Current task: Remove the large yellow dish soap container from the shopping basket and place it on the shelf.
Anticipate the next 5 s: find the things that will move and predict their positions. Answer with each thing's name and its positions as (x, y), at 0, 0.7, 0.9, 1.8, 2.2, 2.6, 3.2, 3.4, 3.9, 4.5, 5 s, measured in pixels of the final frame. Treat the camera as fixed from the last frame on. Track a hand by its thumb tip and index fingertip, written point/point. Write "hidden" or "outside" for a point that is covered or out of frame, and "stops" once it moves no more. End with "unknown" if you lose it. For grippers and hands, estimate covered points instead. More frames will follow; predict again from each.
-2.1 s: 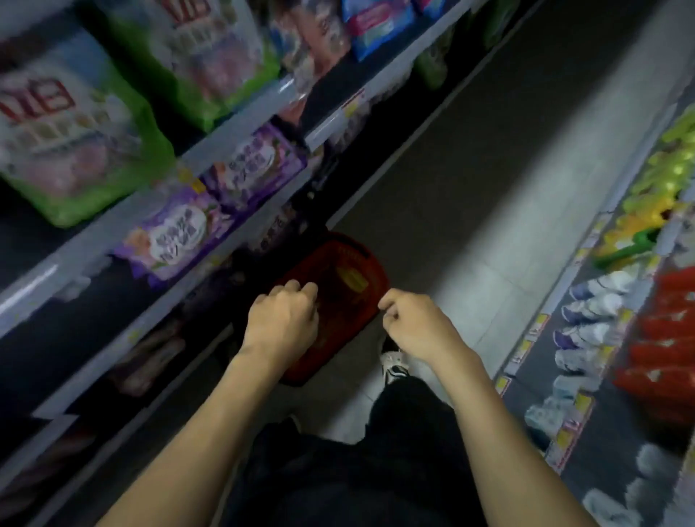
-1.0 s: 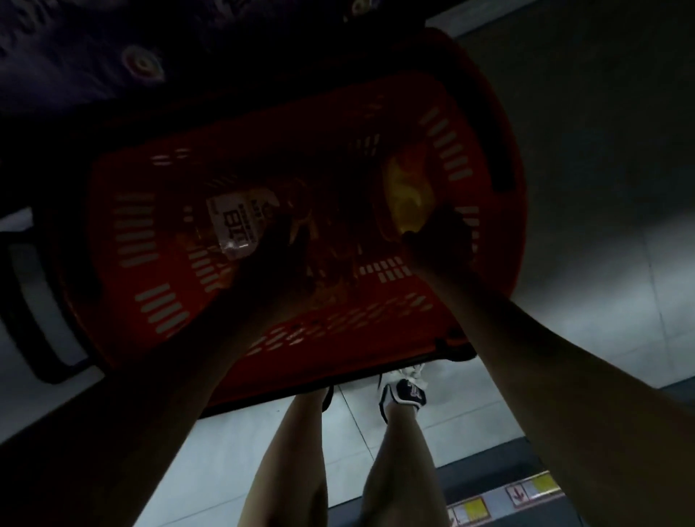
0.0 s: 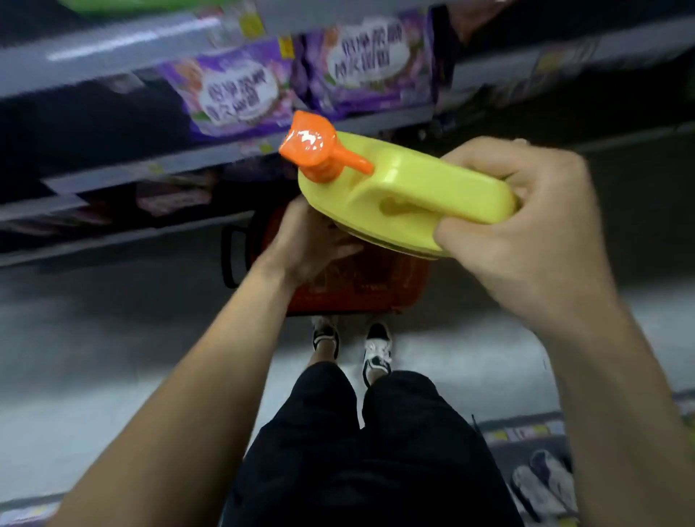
large yellow dish soap jug with orange pump: (396, 201) outside outside hidden hidden hidden hidden hidden hidden hidden hidden
left hand: (332, 179)/(358, 184) outside unknown

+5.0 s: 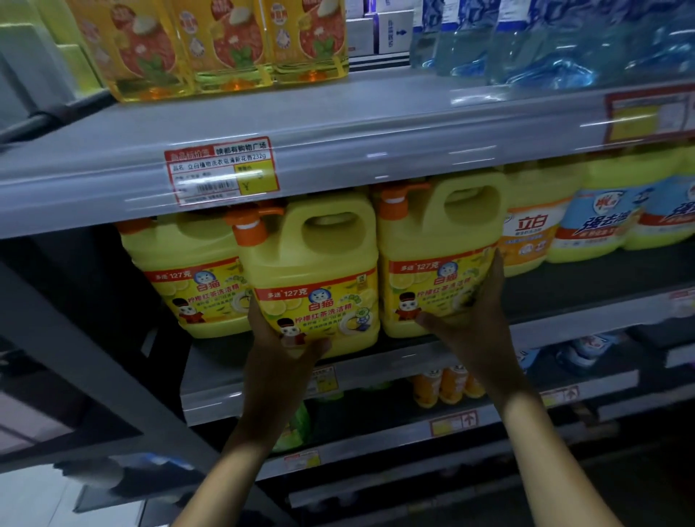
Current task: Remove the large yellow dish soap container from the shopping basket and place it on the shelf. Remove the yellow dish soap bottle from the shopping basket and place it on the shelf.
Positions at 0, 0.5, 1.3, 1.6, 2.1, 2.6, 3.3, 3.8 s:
left hand: (331, 342)/(273, 284) (336, 345)/(274, 287) (238, 299)/(150, 277) (231, 308)/(151, 280) (256, 389)/(249, 365) outside/(501, 520) outside outside
right hand: (417, 314)/(486, 245) (404, 324)/(485, 264) (304, 331)/(341, 278) (303, 330)/(344, 279) (382, 410)/(379, 398) outside unknown

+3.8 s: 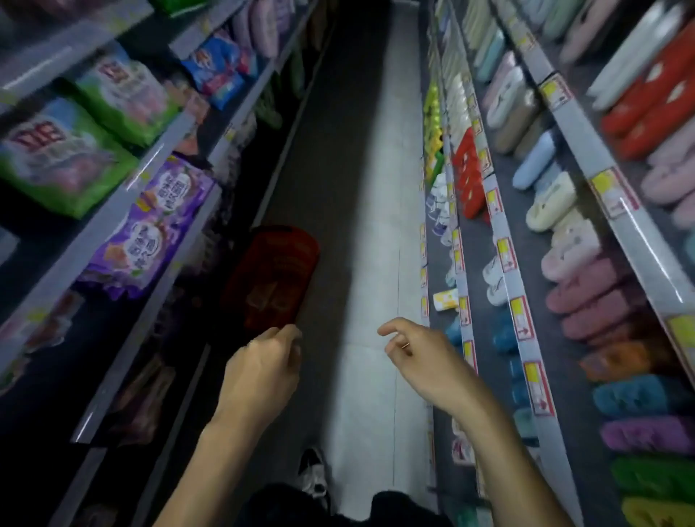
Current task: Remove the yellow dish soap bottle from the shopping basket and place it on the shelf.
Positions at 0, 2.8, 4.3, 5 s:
left hand: (296, 341)/(303, 333) (228, 180)/(204, 196) unknown
right hand: (394, 344)/(378, 334) (268, 195)/(251, 203) unknown

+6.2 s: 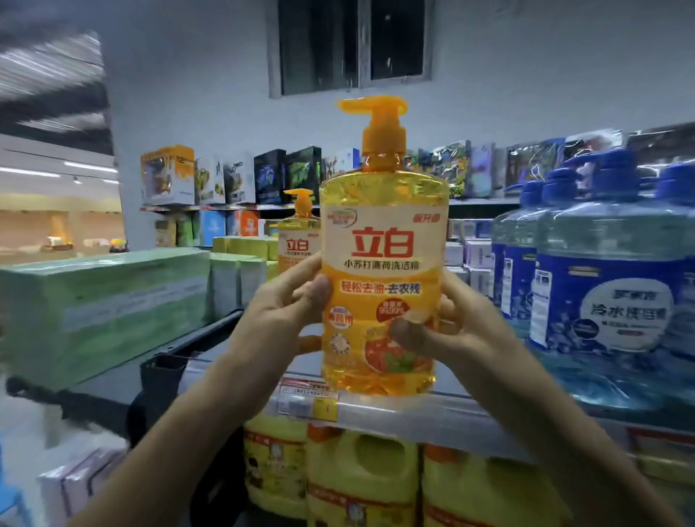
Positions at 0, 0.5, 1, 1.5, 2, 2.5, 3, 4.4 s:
clear yellow dish soap pump bottle: (382, 272) (302, 276) (283, 263) (290, 265) (294, 265) (272, 263) hidden hidden
left hand: (330, 274)/(344, 256) (272, 269)/(289, 258) (270, 284)/(276, 264) (281, 311)/(274, 254) (285, 309)/(284, 270) (252, 296)/(262, 270) unknown
right hand: (389, 329)/(389, 281) (297, 301)/(317, 268) (277, 303)/(308, 276) (296, 314)/(314, 292) (293, 314)/(314, 293) (313, 310)/(326, 285) unknown

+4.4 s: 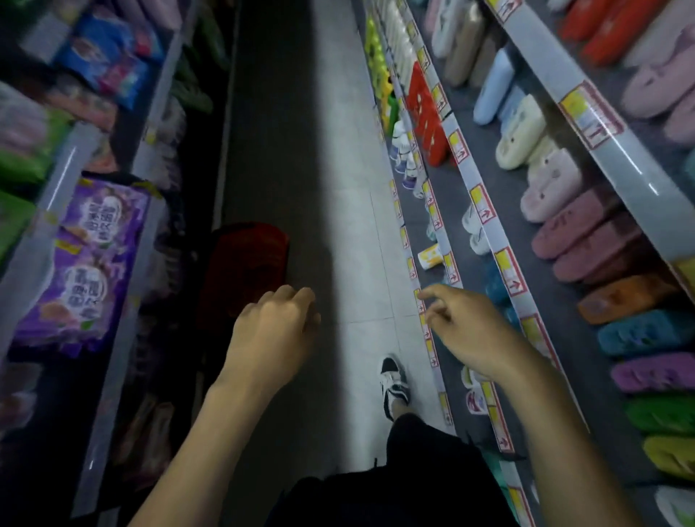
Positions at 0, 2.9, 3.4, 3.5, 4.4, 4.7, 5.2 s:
clear yellow dish soap pump bottle: hidden (190, 228) (45, 189) outside hidden hidden hidden
left hand: (317, 314)/(311, 305) (175, 239)/(172, 273) (88, 154)/(74, 209) (49, 133)/(30, 211) unknown
right hand: (432, 313)/(416, 298) (220, 216)/(199, 223) (121, 175)/(58, 209) (64, 164)/(3, 215) unknown

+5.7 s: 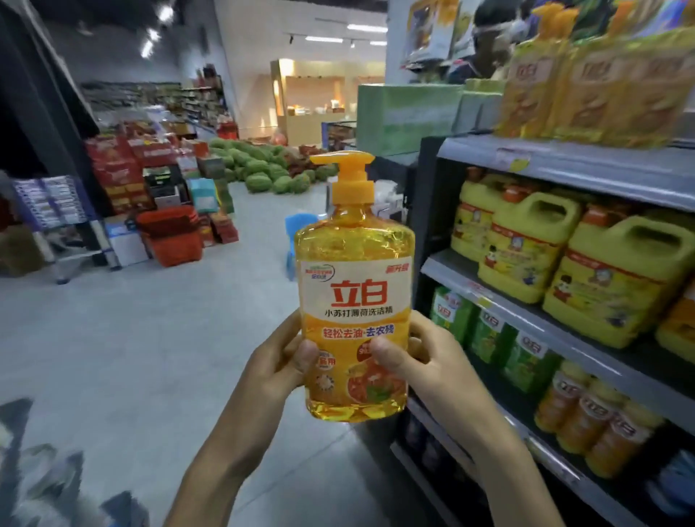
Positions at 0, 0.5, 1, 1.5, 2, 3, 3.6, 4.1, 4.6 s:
clear yellow dish soap pump bottle: (355, 311) (490, 181) (549, 73) (567, 74) (573, 86) (583, 90) (581, 88) hidden hidden
left hand: (320, 330)/(331, 302) (454, 195)/(474, 184) (507, 92)/(535, 83) (536, 81)/(559, 71) (549, 101)/(553, 111) (514, 126)/(509, 114) (504, 117)/(493, 122) (490, 198)/(494, 203) (554, 454)/(565, 461)
right hand: (369, 339)/(362, 315) (491, 191)/(492, 190) (546, 87)/(549, 89) (565, 89)/(568, 89) (564, 96)/(569, 97) (568, 134)/(595, 127) (564, 131)/(594, 125) (537, 206)/(539, 212) outside

